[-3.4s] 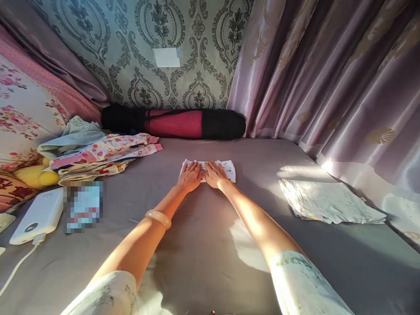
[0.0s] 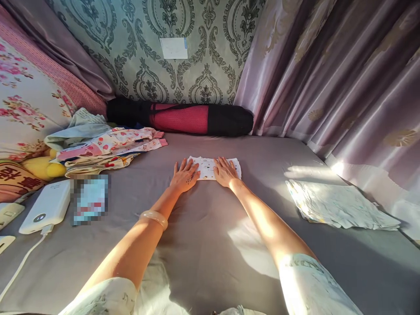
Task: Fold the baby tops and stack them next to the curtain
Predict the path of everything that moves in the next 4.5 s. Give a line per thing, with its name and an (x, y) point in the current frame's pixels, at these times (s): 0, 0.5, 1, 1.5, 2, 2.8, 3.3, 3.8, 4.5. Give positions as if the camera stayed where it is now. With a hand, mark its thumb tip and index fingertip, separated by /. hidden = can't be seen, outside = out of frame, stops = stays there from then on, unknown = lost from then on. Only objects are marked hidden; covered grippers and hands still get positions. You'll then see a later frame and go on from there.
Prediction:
white baby top with small dark prints: (213, 169) (213, 169) (213, 169) (213, 169) (213, 170) (214, 167) (214, 170) (211, 180) (210, 179)
left hand: (198, 172)/(199, 165) (198, 172)/(196, 164) (198, 172)/(195, 163) (192, 161)/(193, 163) (199, 161)/(198, 158) (191, 156)/(194, 152) (184, 164)/(193, 165) (178, 188)/(190, 188) (207, 178)/(209, 169)
right hand: (216, 167)/(215, 160) (217, 166)/(217, 160) (227, 168)/(230, 161) (233, 162)/(229, 162) (233, 165)/(231, 162) (237, 160)/(233, 157) (245, 168)/(235, 168) (244, 188)/(232, 190) (211, 178)/(209, 168)

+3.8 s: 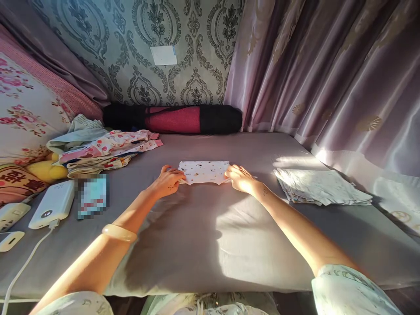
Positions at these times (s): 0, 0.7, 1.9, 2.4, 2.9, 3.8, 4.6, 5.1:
left hand: (174, 182)/(186, 182) (201, 171)/(203, 164) (195, 171)/(193, 164) (189, 172)/(188, 165) (186, 173)/(188, 166) (175, 166)/(177, 162) (169, 163)/(175, 163) (176, 165)/(181, 163)
right hand: (235, 178)/(224, 181) (205, 171)/(203, 163) (210, 169)/(211, 161) (218, 169)/(219, 163) (208, 169)/(209, 162) (194, 169)/(195, 163) (177, 170)/(180, 162) (184, 167)/(183, 158)

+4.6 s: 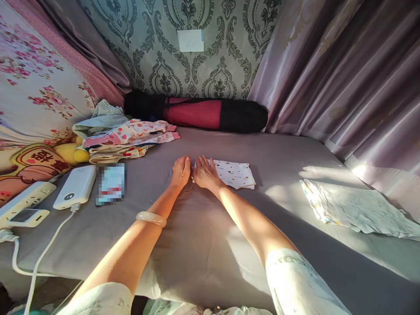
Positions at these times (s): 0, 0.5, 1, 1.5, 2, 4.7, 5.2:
white baby top with small dark prints: (223, 173) (224, 173) (224, 173) (224, 173) (224, 173) (413, 222) (405, 219)
left hand: (187, 159)/(192, 159) (194, 162)/(198, 160) (208, 175)/(212, 168) (207, 175)/(210, 166) (208, 174)/(208, 166) (348, 197)/(340, 195) (337, 200)/(324, 197)
right hand: (194, 167)/(197, 159) (201, 165)/(201, 155) (217, 173)/(214, 163) (227, 171)/(229, 162) (234, 171)/(235, 162) outside (418, 210)/(419, 210)

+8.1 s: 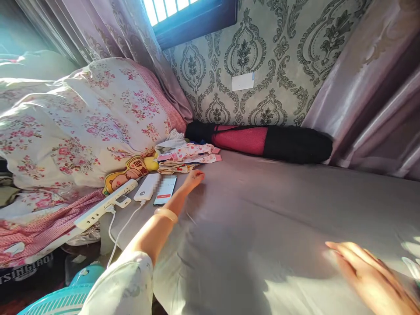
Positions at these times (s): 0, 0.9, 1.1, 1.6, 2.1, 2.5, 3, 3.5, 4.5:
pink heart-print baby top: (192, 153) (194, 155) (197, 158) (213, 168) (214, 169) (223, 176) (231, 181) (240, 185) (269, 190)
left hand: (205, 175)/(205, 177) (191, 166)/(191, 165) (204, 169)/(206, 169) (232, 181)/(230, 177) (236, 186)/(237, 186) (250, 192)/(255, 192) (263, 209)/(267, 210) unknown
right hand: (335, 255)/(330, 248) (312, 245)/(304, 239) (312, 246)/(302, 238) (312, 243)/(302, 238) (272, 207)/(268, 207) (264, 194)/(256, 184) (267, 202)/(258, 198) (284, 194)/(282, 197) (306, 181)/(309, 181)

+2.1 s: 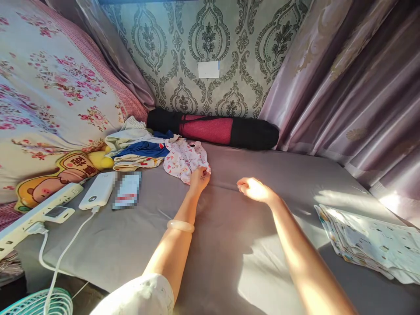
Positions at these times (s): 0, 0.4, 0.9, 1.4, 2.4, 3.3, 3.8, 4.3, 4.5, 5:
pink heart-print baby top: (186, 159) (197, 165) (204, 170) (213, 172) (239, 172) (229, 184) (230, 183) (228, 179) (228, 179) (235, 176)
left hand: (209, 173)/(210, 174) (222, 177)/(226, 177) (234, 190)/(238, 190) unknown
right hand: (241, 187)/(237, 188) (234, 177)/(227, 170) (236, 184)/(229, 182) (250, 175)/(248, 177) (266, 161)/(268, 161) (235, 179)/(232, 176) (243, 174)/(240, 175) (249, 171)/(248, 174) (251, 170)/(248, 176) (252, 163)/(248, 164)

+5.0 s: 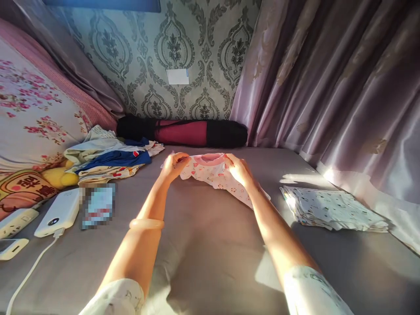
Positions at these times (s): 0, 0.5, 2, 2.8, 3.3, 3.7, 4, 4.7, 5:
pink heart-print baby top: (211, 172) (210, 164) (216, 142) (213, 146) (210, 152) (206, 192) (206, 194) (204, 198) (204, 198)
left hand: (191, 160)/(191, 160) (181, 146)/(183, 146) (184, 100)/(184, 101) (183, 106)/(183, 107) (176, 105)/(173, 107) (182, 124)/(179, 126) (188, 153)/(189, 156) (189, 159)/(189, 159) (189, 157)/(189, 158)
right hand: (224, 158)/(222, 160) (241, 152)/(241, 150) (249, 112)/(247, 116) (246, 111)/(244, 113) (258, 116)/(259, 119) (245, 135)/(251, 137) (234, 155)/(234, 156) (226, 160)/(226, 161) (225, 159)/(224, 160)

